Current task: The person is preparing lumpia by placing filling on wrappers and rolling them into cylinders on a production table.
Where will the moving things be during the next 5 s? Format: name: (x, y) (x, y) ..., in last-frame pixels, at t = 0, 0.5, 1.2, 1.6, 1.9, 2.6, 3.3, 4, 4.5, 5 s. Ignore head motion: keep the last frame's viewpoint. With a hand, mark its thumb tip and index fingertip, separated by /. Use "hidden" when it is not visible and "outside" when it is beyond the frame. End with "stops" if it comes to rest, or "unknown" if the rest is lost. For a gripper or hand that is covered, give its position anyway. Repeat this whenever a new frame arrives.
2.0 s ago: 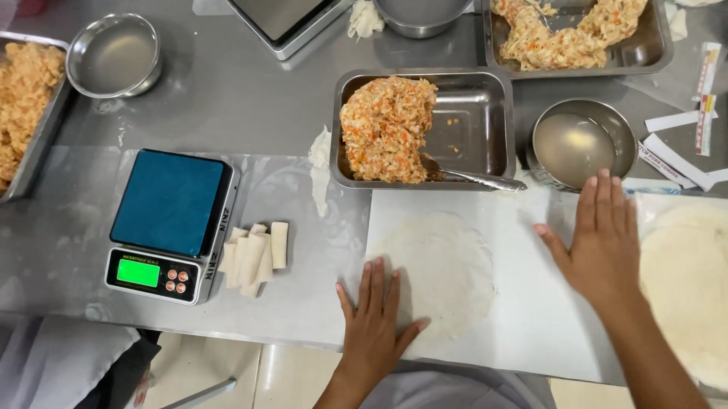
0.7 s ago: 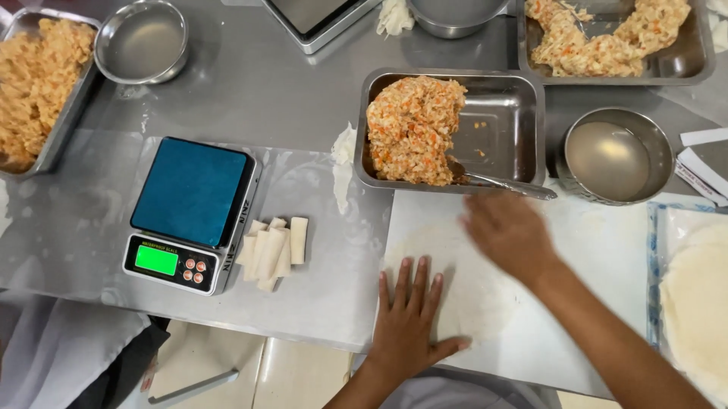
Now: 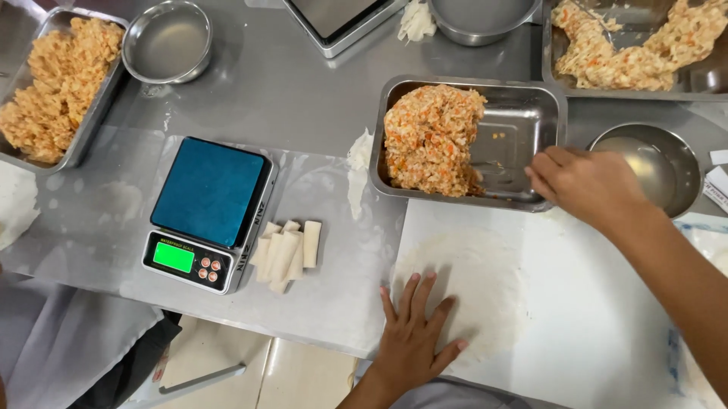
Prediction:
metal fork: (506, 191) (507, 163) (507, 172) (484, 325) (483, 338) (559, 222) (528, 183) stops
thin lumpia wrapper: (460, 295) (460, 295) (460, 295) (460, 295) (460, 295) (460, 295) (470, 277) (472, 299) (464, 303) (464, 297)
small portion of orange filling: hidden hidden (469, 161) (446, 329) (449, 327) (457, 330) (461, 306) hidden hidden hidden
left hand: (466, 341)/(454, 299) (439, 323)/(442, 297) (436, 330)/(434, 307) (453, 353)/(422, 291) (453, 356)/(427, 297) (444, 366)/(426, 326) (423, 293)/(440, 282) (425, 312)/(438, 284) (423, 325)/(429, 307) (423, 339)/(437, 315)
right hand: (535, 162)/(556, 169) (524, 165)/(536, 179) (530, 177)/(554, 197) (509, 323)/(527, 332) (517, 338)/(533, 345) (571, 248)/(566, 248) (494, 306)/(481, 288) (451, 348)/(444, 329) (499, 338)/(489, 318) (490, 350)/(484, 316)

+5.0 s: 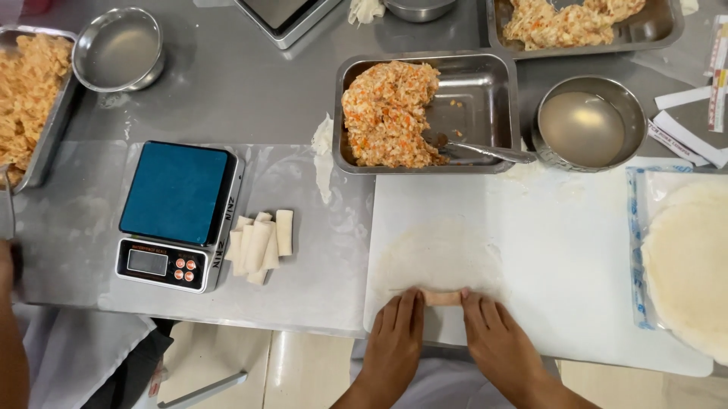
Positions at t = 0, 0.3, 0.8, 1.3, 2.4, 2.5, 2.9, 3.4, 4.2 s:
thin lumpia wrapper: (439, 270) (441, 270) (420, 271) (438, 265) (442, 265) (443, 265) (444, 266) (441, 265) (441, 251)
left hand: (408, 318)/(418, 293) (402, 313)/(417, 289) (381, 309)/(387, 306) (437, 308)/(445, 294) (444, 309)/(459, 282) (443, 309)/(456, 281) (459, 312)/(452, 289) (431, 304)/(434, 292) (421, 262)/(425, 263)
right hand: (474, 322)/(465, 290) (522, 307)/(492, 294) (450, 308)/(431, 297) (463, 273)/(457, 256) (451, 269)/(434, 227) (450, 257)/(434, 215) (445, 263)/(422, 221) (451, 308)/(451, 295) (449, 264)/(441, 255)

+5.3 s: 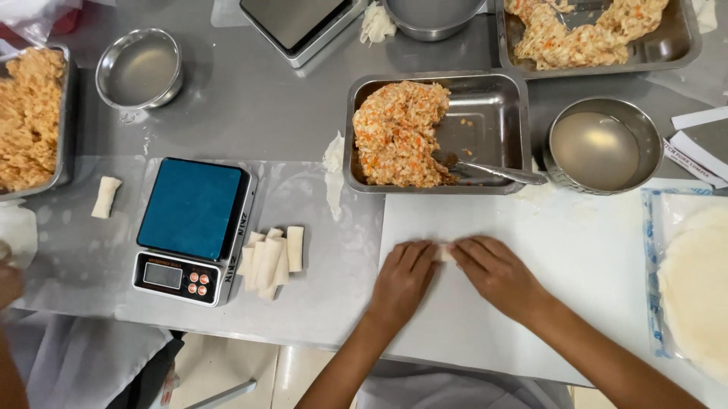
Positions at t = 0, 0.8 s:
thin lumpia wrapper: (444, 251) (421, 228)
left hand: (432, 258)/(435, 249) (410, 224)/(410, 213)
right hand: (460, 260)/(452, 250) (434, 239)/(422, 215)

